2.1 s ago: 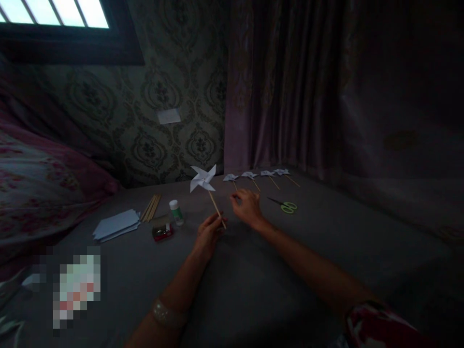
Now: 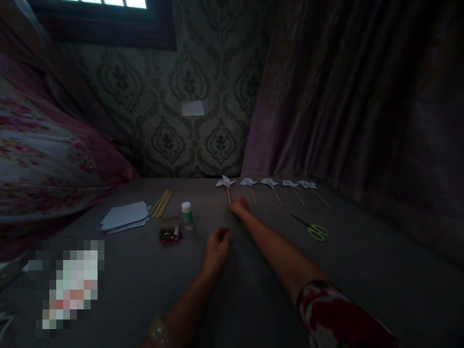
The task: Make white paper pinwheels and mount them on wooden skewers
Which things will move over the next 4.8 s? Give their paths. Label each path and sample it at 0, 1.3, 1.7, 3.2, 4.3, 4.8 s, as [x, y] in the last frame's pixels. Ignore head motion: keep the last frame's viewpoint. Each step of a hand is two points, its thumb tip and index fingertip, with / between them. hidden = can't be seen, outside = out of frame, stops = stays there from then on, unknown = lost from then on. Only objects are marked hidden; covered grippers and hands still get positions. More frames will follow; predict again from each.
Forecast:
left hand: [231, 235]/[230, 230] [231, 235]/[230, 230] [229, 234]/[231, 230] [229, 234]/[231, 230] [232, 242]/[237, 238] [208, 232]/[208, 233]

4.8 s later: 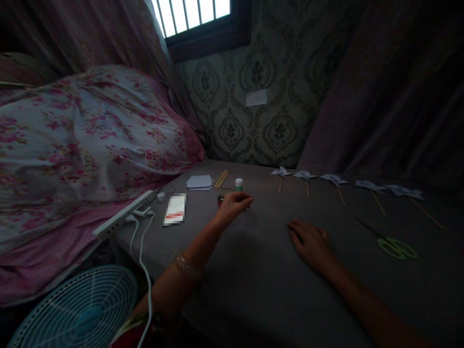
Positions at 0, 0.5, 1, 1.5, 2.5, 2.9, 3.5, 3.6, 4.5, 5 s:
square sheet of white paper: [199, 180] [199, 180] [199, 180] [199, 180] [199, 180] [198, 177] [199, 176] [199, 176] [206, 163] [253, 156]
left hand: [253, 199]/[253, 201] [195, 182]/[197, 181] [204, 183]/[206, 181] [211, 185]/[206, 183] [210, 184]/[204, 184] [207, 182]/[206, 183] [205, 182]/[203, 183] [205, 182]/[203, 183] [197, 167]/[196, 166] [244, 163]/[242, 164]

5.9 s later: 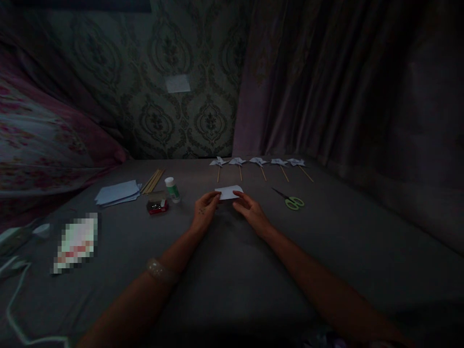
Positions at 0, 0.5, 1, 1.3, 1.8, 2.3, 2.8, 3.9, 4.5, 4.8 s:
square sheet of white paper: [228, 192] [228, 187] [223, 186] [216, 185] [216, 186] [216, 185] [215, 185] [205, 179] [197, 176] [204, 180]
green-handled scissors: [290, 200] [290, 200] [290, 200] [283, 192] [288, 199] [261, 195] [256, 201] [242, 186] [226, 214] [224, 217]
left hand: [221, 195]/[221, 194] [222, 197]/[220, 195] [222, 198]/[219, 202] [217, 196]/[214, 199] [217, 198]/[214, 199] [217, 198]/[213, 199] [216, 197]/[213, 199] [213, 193]/[208, 196] [204, 190]/[201, 194] [210, 192]/[207, 196]
right hand: [233, 204]/[232, 193] [237, 203]/[235, 191] [248, 197]/[244, 189] [286, 191]/[283, 190] [292, 200]/[295, 200] [265, 199]/[266, 198] [257, 204]/[261, 202] [239, 185]/[239, 195] [218, 221]/[225, 225] [216, 222]/[228, 230]

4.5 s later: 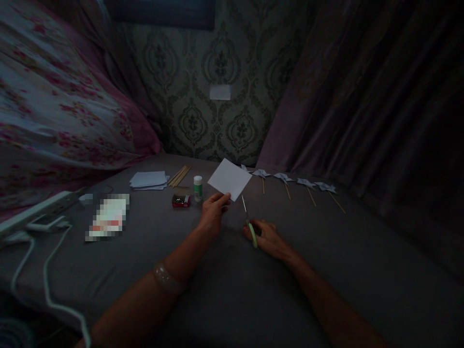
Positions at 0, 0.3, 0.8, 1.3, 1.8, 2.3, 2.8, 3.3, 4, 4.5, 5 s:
square sheet of white paper: [230, 179] [235, 184] [237, 183] [236, 182] [237, 183] [236, 183] [236, 182] [237, 184] [243, 188] stops
left hand: [233, 195]/[228, 197] [239, 198]/[233, 201] [240, 199]/[237, 201] [241, 200]/[238, 200] [241, 200]/[238, 200] [241, 200]/[238, 201] [241, 200]/[238, 201] [241, 200]/[238, 202] [245, 202]/[241, 205] [243, 201]/[238, 203] [238, 198]/[236, 201]

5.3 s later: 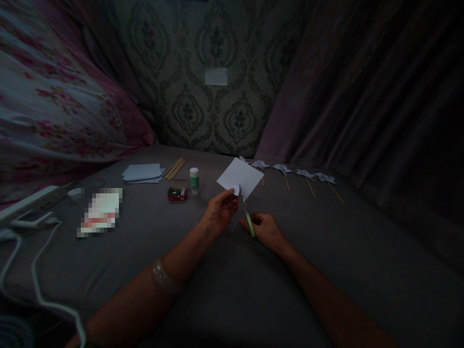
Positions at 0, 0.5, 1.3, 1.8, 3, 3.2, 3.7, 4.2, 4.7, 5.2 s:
square sheet of white paper: [240, 178] [240, 179] [245, 188] [252, 198] [257, 191] [256, 191] [237, 179] [231, 171] [236, 179] [237, 178]
green-handled scissors: [248, 216] [246, 216] [282, 197] [281, 198] [286, 198] [285, 197] [266, 203] [256, 216] stops
left hand: [235, 191]/[233, 192] [235, 190]/[230, 194] [237, 198]/[234, 197] [241, 199]/[240, 197] [256, 207]/[251, 210] [256, 208]/[251, 211] [239, 193]/[235, 197] [234, 188]/[231, 192] [240, 192]/[235, 196] [241, 193]/[236, 194]
right hand: [239, 220]/[246, 229] [239, 222]/[243, 229] [269, 198]/[269, 203] [268, 201]/[269, 201] [272, 197]/[274, 197] [271, 198]/[273, 197] [256, 207]/[259, 213] [246, 221]/[248, 227] [246, 219]/[247, 235] [244, 220]/[249, 234]

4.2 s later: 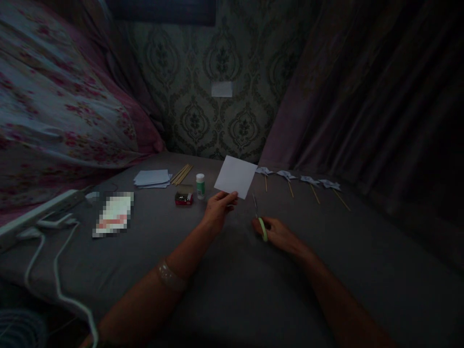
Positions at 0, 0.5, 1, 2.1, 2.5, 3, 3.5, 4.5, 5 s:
square sheet of white paper: [236, 177] [241, 184] [241, 183] [241, 180] [241, 180] [241, 181] [240, 180] [245, 183] [251, 188]
left hand: [239, 193]/[236, 197] [244, 197]/[240, 201] [245, 197]/[240, 199] [245, 198]/[241, 196] [245, 198]/[241, 197] [244, 198]/[240, 197] [244, 198]/[240, 196] [248, 201]/[244, 198] [253, 206]/[249, 204]

